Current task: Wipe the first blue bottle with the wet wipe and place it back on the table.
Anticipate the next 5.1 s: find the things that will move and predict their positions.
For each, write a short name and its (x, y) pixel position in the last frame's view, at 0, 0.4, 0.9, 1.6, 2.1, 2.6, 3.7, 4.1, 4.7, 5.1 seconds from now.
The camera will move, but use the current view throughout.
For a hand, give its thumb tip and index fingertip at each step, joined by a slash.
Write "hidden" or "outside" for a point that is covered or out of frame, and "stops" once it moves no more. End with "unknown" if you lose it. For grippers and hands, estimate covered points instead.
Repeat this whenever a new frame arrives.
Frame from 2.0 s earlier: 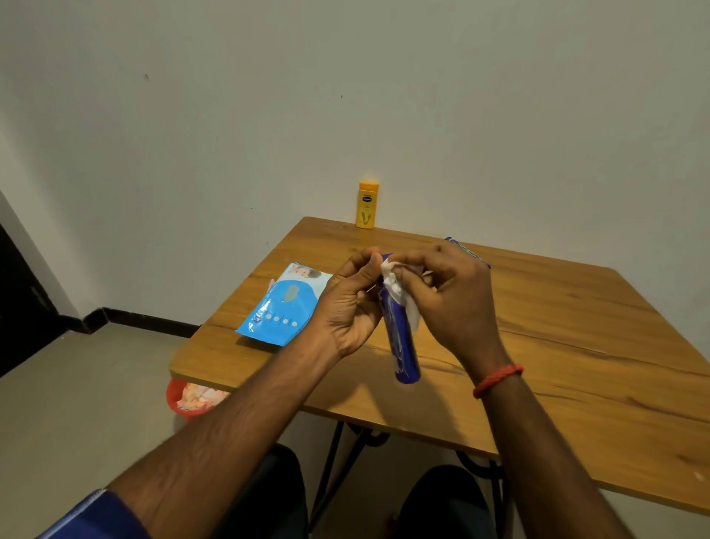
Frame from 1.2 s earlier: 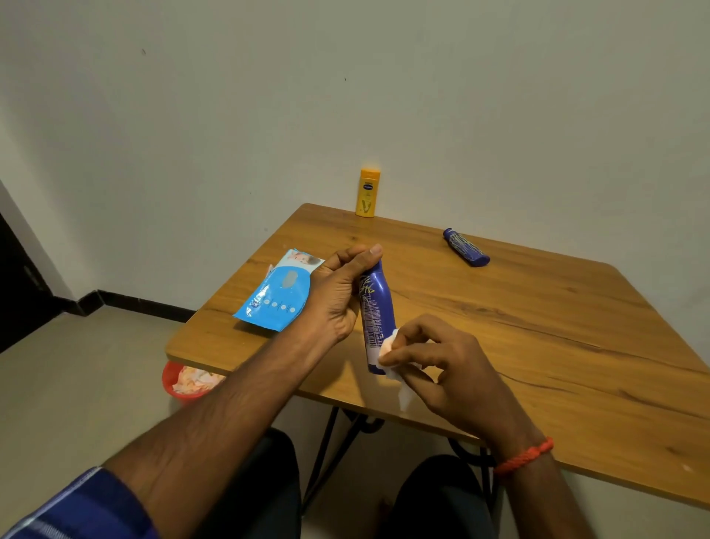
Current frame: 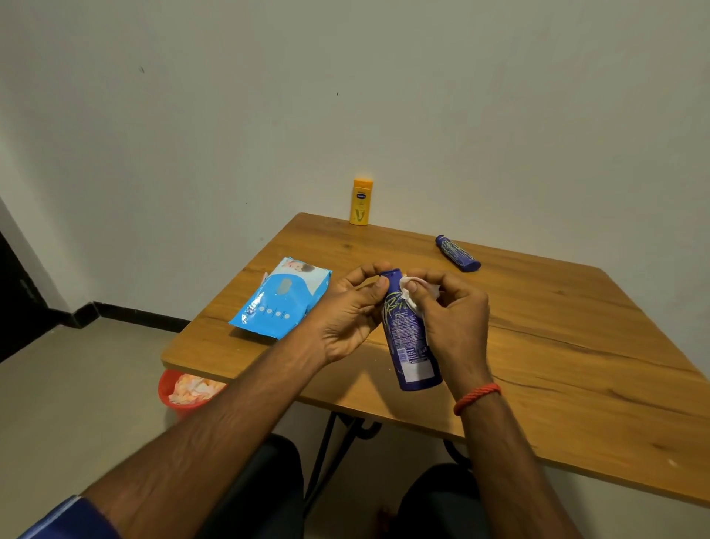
blue Nivea lotion bottle: (407, 333) (400, 334) (396, 337) (386, 342) (403, 334) (386, 331) (373, 311) (375, 303) (386, 303) (381, 305)
white wet wipe: (415, 290) (397, 299) (389, 286) (381, 305) (397, 338) (390, 341) (426, 348) (407, 339) (428, 339) (433, 342)
left hand: (390, 283)/(393, 267) (384, 280)/(394, 265) (381, 279)/(392, 269) (385, 283)/(384, 274) (395, 278)/(392, 271) (386, 281)/(375, 275) (357, 272)/(345, 280) (351, 253)/(332, 270) (361, 257)/(337, 269) (351, 255)/(325, 268)
right hand: (410, 281)/(413, 271) (391, 314)/(393, 299) (388, 293)/(390, 280) (367, 341)/(365, 332) (389, 323)/(387, 309) (383, 369)/(381, 353) (422, 334)/(426, 320) (396, 321)/(405, 293) (418, 343)/(434, 322) (440, 331)/(438, 322)

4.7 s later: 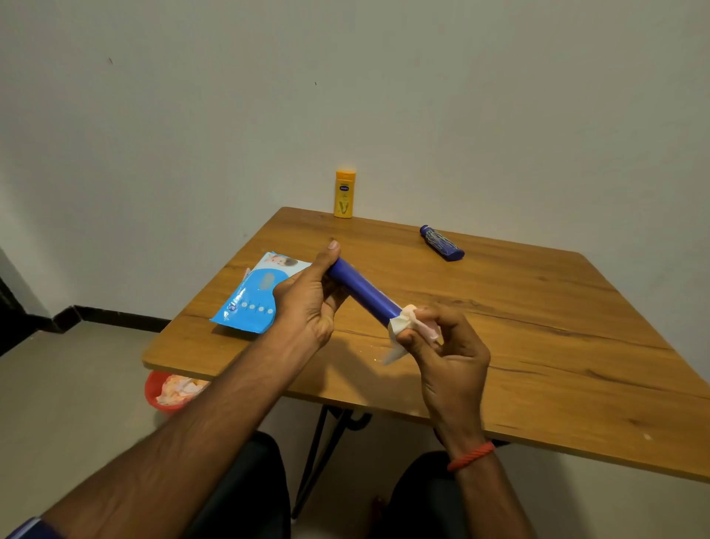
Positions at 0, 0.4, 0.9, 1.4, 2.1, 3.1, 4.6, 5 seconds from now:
blue Nivea lotion bottle: (367, 295) (362, 296) (367, 312) (359, 323) (370, 314) (365, 336) (376, 322) (366, 312)
white wet wipe: (408, 328) (414, 331) (417, 305) (380, 316) (389, 323) (358, 379) (426, 314) (396, 307)
left hand: (340, 249)/(318, 262) (329, 247)/(305, 261) (349, 259)/(329, 267) (355, 266)/(333, 277) (336, 264)/(359, 280) (361, 299)/(363, 302) (389, 320)/(378, 283) (393, 320)/(390, 275)
right hand: (398, 332)/(413, 311) (420, 320)/(420, 311) (416, 297)/(427, 267) (376, 345)/(378, 298) (385, 330)/(395, 304) (359, 403)/(349, 378) (428, 298)/(430, 281) (391, 288)/(393, 274)

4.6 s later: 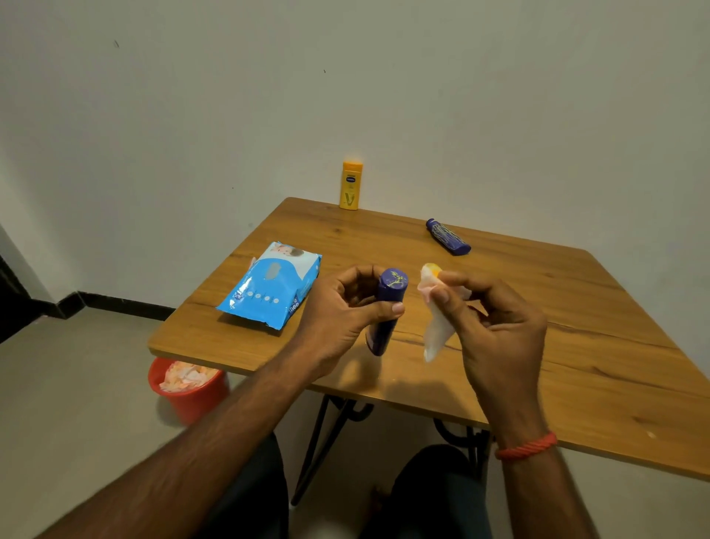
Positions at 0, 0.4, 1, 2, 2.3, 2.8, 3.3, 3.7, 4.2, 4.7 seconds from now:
blue Nivea lotion bottle: (385, 313) (375, 303) (372, 298) (374, 302) (373, 326) (365, 325) (363, 332) (359, 314) (363, 302) (364, 306)
white wet wipe: (437, 306) (406, 298) (402, 296) (408, 306) (396, 314) (373, 322) (393, 329) (359, 293) (390, 331) (369, 278)
left hand: (398, 311)/(388, 274) (403, 311)/(401, 266) (399, 304)/(398, 270) (401, 310)/(393, 283) (385, 287)/(378, 252) (366, 272)/(369, 260) (355, 275)/(368, 268) (359, 257)/(368, 246) (355, 245)/(364, 237) (365, 248)/(370, 236)
right hand: (440, 289)/(443, 273) (402, 279)/(404, 265) (394, 290)/(398, 276) (405, 281)/(407, 271) (407, 283)/(404, 269) (372, 314)/(361, 284) (391, 307)/(388, 288) (354, 318)/(347, 295) (386, 327)/(382, 302) (358, 305)/(353, 281)

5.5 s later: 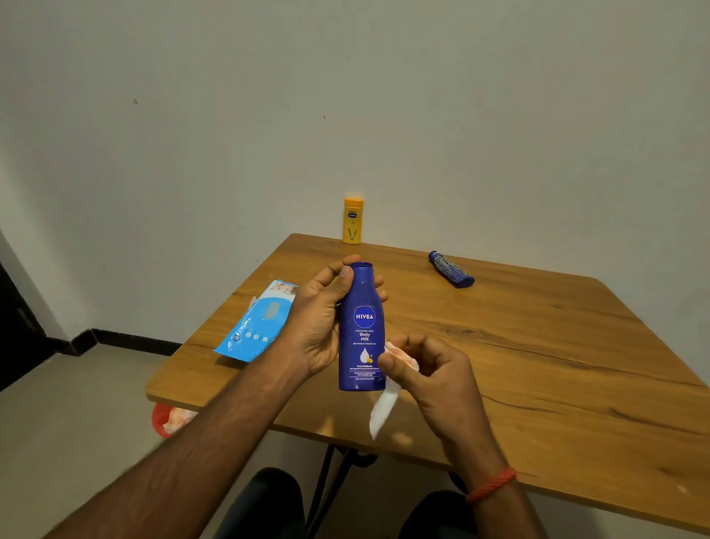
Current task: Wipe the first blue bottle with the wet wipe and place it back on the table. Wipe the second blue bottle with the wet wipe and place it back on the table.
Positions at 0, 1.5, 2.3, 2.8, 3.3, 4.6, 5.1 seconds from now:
blue Nivea lotion bottle: (362, 329) (371, 231) (370, 224) (376, 221) stops
blue bottle with yellow streaks: (451, 270) (451, 270) (451, 270) (451, 270) (451, 270) (435, 263) (419, 268)
white wet wipe: (392, 382) (390, 249) (392, 257) (391, 261) (397, 257) (462, 260) (439, 250)
left hand: (352, 272)/(361, 265) (371, 239)/(364, 228) (370, 233)/(362, 222) (370, 231)/(366, 229) (375, 230)/(371, 229) (413, 251)/(418, 241) (402, 231)/(411, 222)
right hand: (387, 361)/(391, 338) (386, 237)/(388, 234) (389, 247)/(392, 243) (386, 252)/(388, 249) (394, 246)/(396, 243) (462, 246)/(464, 244) (439, 235)/(445, 221)

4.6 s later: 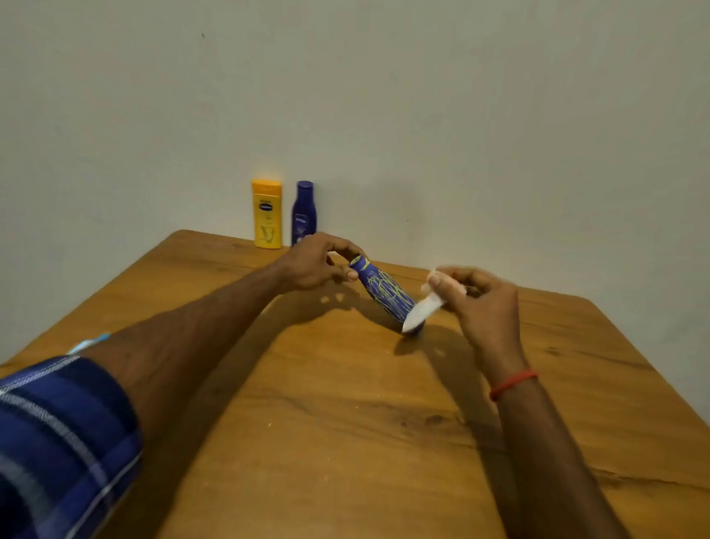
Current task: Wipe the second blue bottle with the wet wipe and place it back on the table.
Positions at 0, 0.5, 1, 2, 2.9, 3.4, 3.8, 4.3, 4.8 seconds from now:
blue bottle with yellow streaks: (387, 293) (325, 469) outside hidden hidden outside hidden outside outside
white wet wipe: (430, 299) (390, 386) outside outside outside outside outside outside outside
left hand: (354, 273)/(363, 255) (292, 305)/(322, 274) (220, 527)/(298, 401) outside/(275, 508) (135, 536)/(229, 476) (159, 491)/(245, 446) (130, 505)/(236, 421) (154, 457)/(226, 398) (160, 480)/(239, 461)
right hand: (431, 277)/(434, 272) (391, 350)/(408, 298) outside/(380, 461) outside/(335, 509) outside outside outside outside outside

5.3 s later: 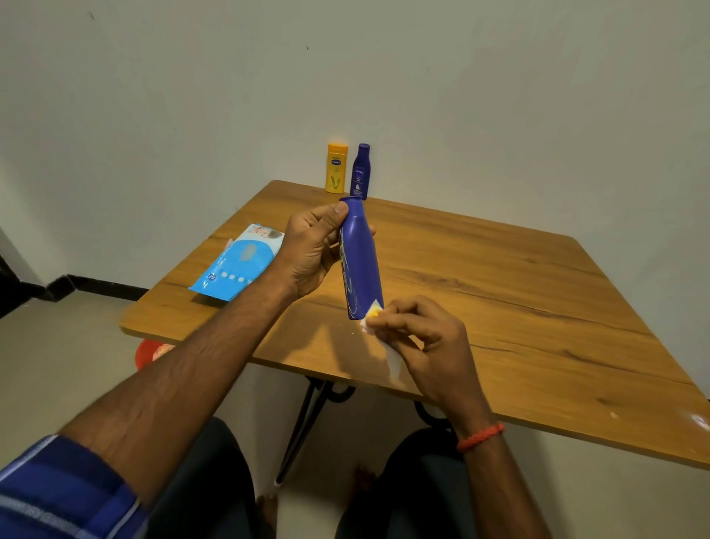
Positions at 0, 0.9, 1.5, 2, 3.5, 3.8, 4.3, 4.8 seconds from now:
blue bottle with yellow streaks: (359, 261) (376, 272) (374, 289) (379, 305) (350, 319) stops
white wet wipe: (377, 325) (423, 257) (392, 298) (401, 334) (380, 293) (359, 277) (347, 363) (370, 300)
left hand: (343, 209)/(358, 209) (357, 218)/(356, 220) (358, 231)/(362, 239) (373, 248)/(370, 253) (367, 255)/(377, 263) (349, 251)/(373, 271) (361, 239)/(366, 269) (366, 232)/(371, 278)
right hand: (380, 331)/(371, 310) (421, 241)/(415, 225) (383, 288)/(371, 277) (399, 332)/(388, 314) (376, 288)/(371, 274) (357, 287)/(355, 266) (348, 379)/(337, 357) (366, 283)/(365, 271)

